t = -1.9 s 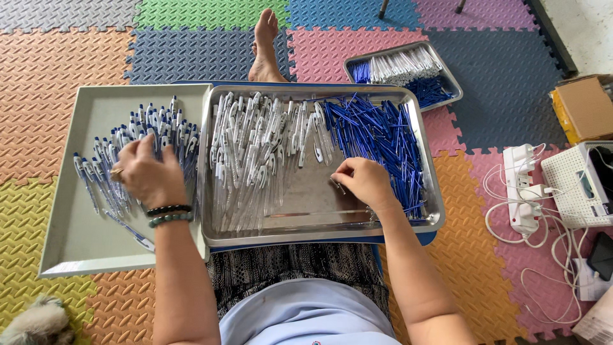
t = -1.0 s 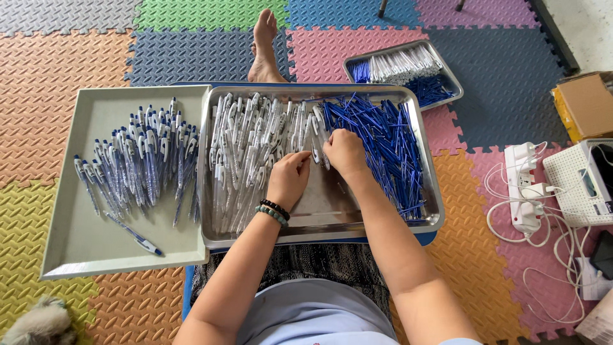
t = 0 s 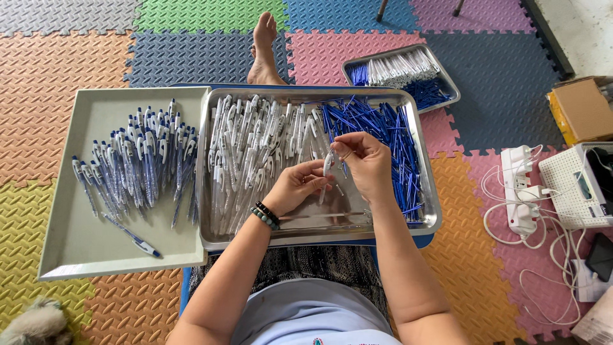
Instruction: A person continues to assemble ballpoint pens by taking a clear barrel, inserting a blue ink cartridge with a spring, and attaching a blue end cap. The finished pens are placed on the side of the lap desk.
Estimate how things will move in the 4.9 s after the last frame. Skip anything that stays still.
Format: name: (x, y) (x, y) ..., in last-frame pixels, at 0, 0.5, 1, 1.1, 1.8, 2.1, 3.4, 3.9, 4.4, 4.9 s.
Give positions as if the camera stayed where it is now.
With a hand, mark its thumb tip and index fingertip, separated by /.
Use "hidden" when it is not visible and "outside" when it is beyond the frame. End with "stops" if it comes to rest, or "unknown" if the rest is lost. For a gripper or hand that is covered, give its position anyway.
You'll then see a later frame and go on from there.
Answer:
blue ink cartridge: hidden hidden hidden (345, 163) (351, 133) (350, 129) (317, 184) hidden hidden hidden
right hand: (334, 143)/(339, 140) (332, 150)/(333, 147) (353, 150)/(352, 148) (345, 152)/(345, 151) (351, 128)/(353, 127) (353, 124)/(354, 122) (348, 152)/(350, 151) (345, 142)/(347, 126) (341, 142)/(344, 128) (339, 143)/(340, 132)

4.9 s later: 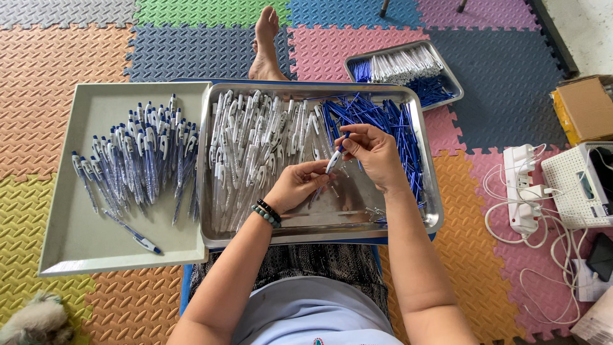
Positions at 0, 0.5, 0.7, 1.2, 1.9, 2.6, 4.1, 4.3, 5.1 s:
clear pen barrel with white clip: (327, 173) (326, 173) (325, 172) (323, 172) (322, 173) (282, 148) (144, 154) stops
left hand: (328, 179)/(331, 162) (328, 177)/(331, 161) (327, 177)/(331, 160) (324, 175)/(329, 159) (326, 174)/(330, 160) (294, 153)/(289, 131) (315, 168)/(317, 163) (312, 161)/(316, 155) (321, 168)/(322, 155)
right hand: (341, 140)/(342, 128) (343, 137)/(339, 136) (342, 138)/(338, 136) (337, 141)/(333, 142) (336, 144)/(336, 148) (363, 137)/(365, 136) (332, 151)/(337, 151) (336, 151)/(341, 152) (343, 137)/(347, 129)

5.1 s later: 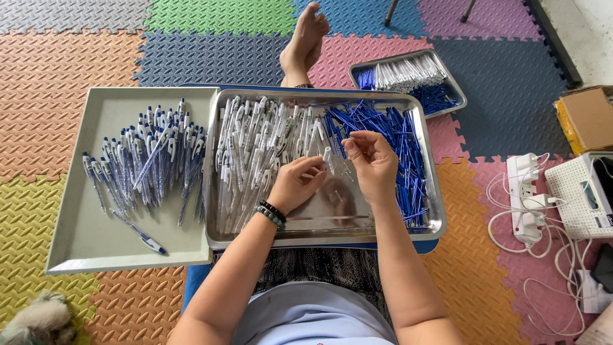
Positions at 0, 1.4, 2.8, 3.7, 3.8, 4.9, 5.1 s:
blue ink cartridge: hidden hidden (341, 135) (316, 184) (315, 184) hidden hidden
left hand: (325, 173)/(326, 160) (315, 167)/(317, 147) (326, 180)/(331, 160) (318, 171)/(322, 153) (318, 171)/(322, 155) (323, 178)/(329, 160) (325, 179)/(329, 160)
right hand: (347, 143)/(351, 135) (362, 157)/(365, 160) (337, 148)/(348, 123) (359, 151)/(359, 149) (347, 146)/(348, 145) (339, 142)/(346, 122) (339, 142)/(342, 130)

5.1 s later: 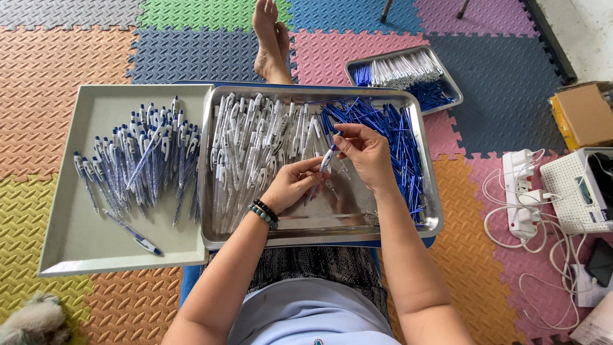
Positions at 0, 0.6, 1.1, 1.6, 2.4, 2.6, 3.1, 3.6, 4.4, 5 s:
clear pen barrel with white clip: (321, 172) (320, 173) (320, 170) (320, 170) (142, 136) (129, 149) hidden hidden hidden hidden
clear pen barrel with white clip: hidden hidden hidden hidden hidden hidden (313, 127) (315, 155) (329, 169) (329, 169)
left hand: (321, 177)/(326, 158) (322, 176)/(326, 158) (321, 173)/(326, 159) (320, 173)/(325, 159) (148, 143)/(140, 128) (131, 154)/(118, 136) (311, 148)/(305, 135) (322, 163)/(316, 147) (329, 177)/(330, 160) (328, 176)/(329, 159)
right hand: (335, 140)/(339, 128) (330, 144)/(332, 134) (333, 141)/(331, 141) (333, 141)/(332, 140) (348, 155)/(347, 151) (327, 162)/(335, 166) (327, 159)/(329, 158) (348, 177)/(350, 174) (337, 140)/(341, 134) (359, 132)/(362, 132)

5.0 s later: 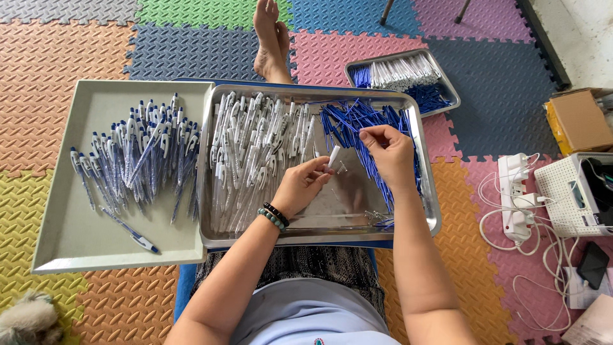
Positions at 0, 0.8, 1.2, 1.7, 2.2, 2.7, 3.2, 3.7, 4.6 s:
blue ink cartridge: hidden (371, 138) (363, 114) (348, 124) hidden hidden hidden hidden hidden
right hand: (360, 133)/(362, 133) (357, 143)/(363, 131) (355, 129)/(366, 115) (341, 145)/(355, 123) (352, 129)/(352, 127) (345, 141)/(348, 139) (348, 133)/(361, 104) (339, 140)/(342, 120) (337, 131)/(337, 121)

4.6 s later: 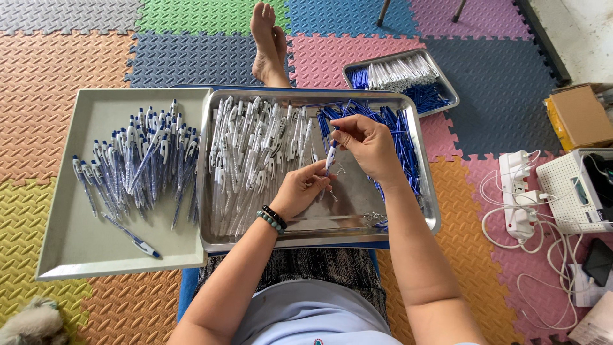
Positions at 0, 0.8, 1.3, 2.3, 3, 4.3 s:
clear pen barrel with white clip: (327, 170) (327, 170) (326, 172) (179, 126) hidden hidden
clear pen barrel with white clip: hidden hidden hidden (313, 150) (313, 150) (327, 172)
left hand: (327, 180)/(329, 160) (326, 181)/(330, 162) (327, 182)/(329, 165) (197, 144)/(179, 125) (301, 153)/(308, 142) (327, 179)/(333, 162)
right hand: (333, 134)/(333, 123) (334, 141)/(332, 140) (335, 142)/(335, 142) (342, 163)/(343, 162) (316, 164)/(320, 156) (336, 142)/(343, 140)

